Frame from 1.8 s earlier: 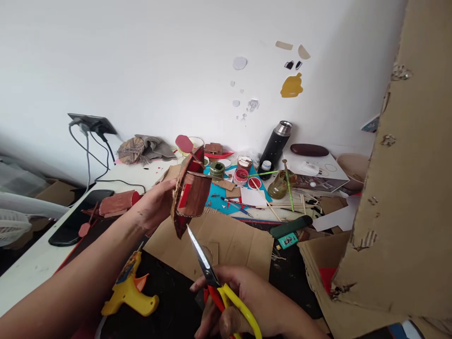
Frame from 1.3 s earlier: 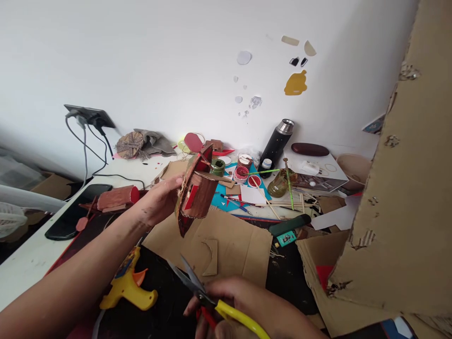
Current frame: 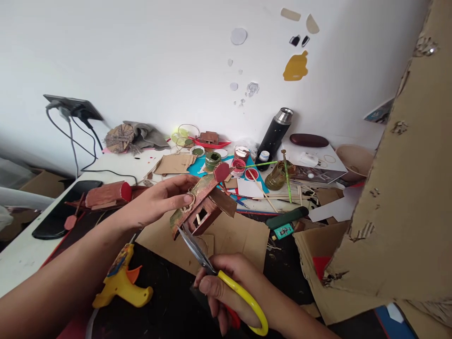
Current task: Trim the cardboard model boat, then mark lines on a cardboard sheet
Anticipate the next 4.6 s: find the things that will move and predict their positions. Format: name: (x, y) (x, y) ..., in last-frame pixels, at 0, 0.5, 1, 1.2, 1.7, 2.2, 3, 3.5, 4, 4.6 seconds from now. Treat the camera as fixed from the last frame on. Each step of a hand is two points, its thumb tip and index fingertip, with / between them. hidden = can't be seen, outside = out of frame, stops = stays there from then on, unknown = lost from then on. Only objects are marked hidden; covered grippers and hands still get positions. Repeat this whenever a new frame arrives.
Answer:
brown and red cardboard model boat: (202, 204) (200, 209) (200, 209) (201, 209) (203, 209) (205, 210) (208, 212) (195, 195) (178, 181) (194, 201)
scissors with yellow and red handles: (219, 277) (220, 278) (221, 279) (221, 279) (223, 279) (223, 278) (224, 277) (227, 302) (236, 255) (248, 270)
left hand: (193, 198)/(199, 183) (197, 199)/(206, 188) (197, 199)/(206, 188) (197, 200)/(206, 189) (202, 201)/(210, 191) (203, 205)/(211, 191) (209, 208)/(217, 194) (193, 186)/(196, 175) (169, 170)/(177, 171) (184, 187)/(193, 190)
right hand: (195, 281)/(197, 290) (197, 285)/(196, 296) (198, 284)/(200, 298) (197, 285)/(204, 299) (196, 287)/(212, 297) (200, 283)/(216, 295) (202, 287)/(221, 299) outside/(215, 327) (245, 265)/(234, 248) (211, 227)/(218, 237)

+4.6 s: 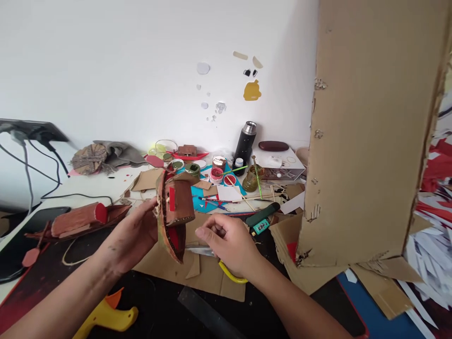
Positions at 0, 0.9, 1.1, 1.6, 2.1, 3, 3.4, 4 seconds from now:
brown and red cardboard model boat: (174, 209) (190, 211) (195, 215) (192, 222) (163, 198) (189, 212) (176, 207) (186, 211)
left hand: (164, 197)/(173, 199) (178, 206)/(183, 193) (161, 196)/(180, 197) (172, 211)/(179, 198) (158, 218)/(150, 190) (162, 244)/(185, 247) (165, 223)/(166, 201) (159, 235)/(182, 233)
right hand: (192, 229)/(201, 238) (201, 222)/(200, 212) (208, 222)/(201, 218) (204, 232)/(201, 220) (224, 206)/(219, 211) (225, 208)/(219, 214) (224, 206)/(218, 211) (220, 207)/(213, 211)

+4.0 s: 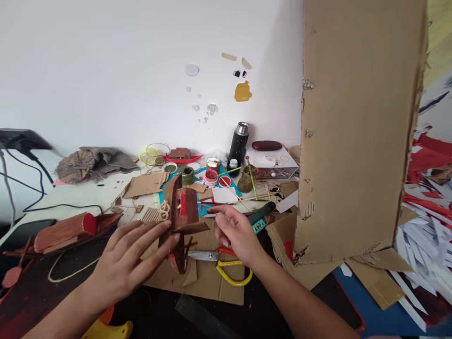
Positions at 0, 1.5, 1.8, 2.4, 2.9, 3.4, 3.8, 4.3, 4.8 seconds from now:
brown and red cardboard model boat: (181, 217) (196, 239) (193, 241) (170, 227) (114, 199) (112, 196) (117, 196) (123, 196) (127, 193)
scissors with yellow and red handles: (220, 258) (220, 258) (220, 258) (220, 258) (218, 259) (216, 265) (222, 280) (229, 262) (217, 251)
small cardboard offcut with curved notch: (191, 273) (191, 273) (191, 273) (191, 273) (191, 273) (191, 273) (183, 282) (185, 292) (185, 292)
left hand: (153, 243)/(176, 240) (162, 212)/(177, 198) (180, 224)/(190, 207) (156, 213)/(165, 196) (109, 205)/(103, 191) (103, 203)/(101, 190) (112, 204)/(105, 192) (121, 202)/(110, 193) (134, 206)/(116, 193)
right hand: (215, 211)/(208, 215) (214, 218)/(209, 222) (201, 228)/(201, 220) (205, 223)/(201, 214) (229, 272)/(218, 255) (231, 277)/(224, 267) (227, 295)/(218, 265) (232, 272)/(218, 267) (220, 239)/(199, 253)

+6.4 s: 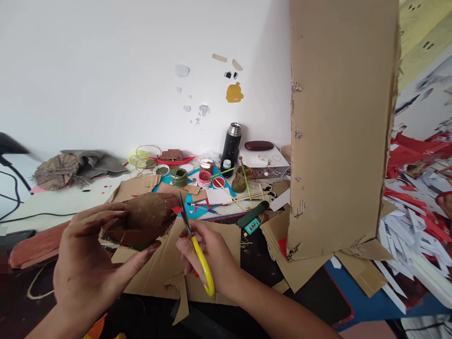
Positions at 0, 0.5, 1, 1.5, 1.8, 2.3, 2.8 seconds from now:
brown and red cardboard model boat: (141, 221) (148, 228) (152, 226) (157, 223) (160, 220) (159, 218) (161, 216)
left hand: (152, 235)/(120, 216) (159, 239)/(130, 224) (162, 238)/(133, 221) (165, 236)/(137, 215) (168, 233)/(142, 213) (165, 233)/(138, 211) (170, 229)/(143, 209)
right hand: (172, 244)/(179, 240) (173, 243)/(178, 239) (176, 240)/(181, 239) (184, 240)/(187, 241) (189, 244)/(188, 240) (182, 242)/(187, 242) (189, 239)/(189, 241)

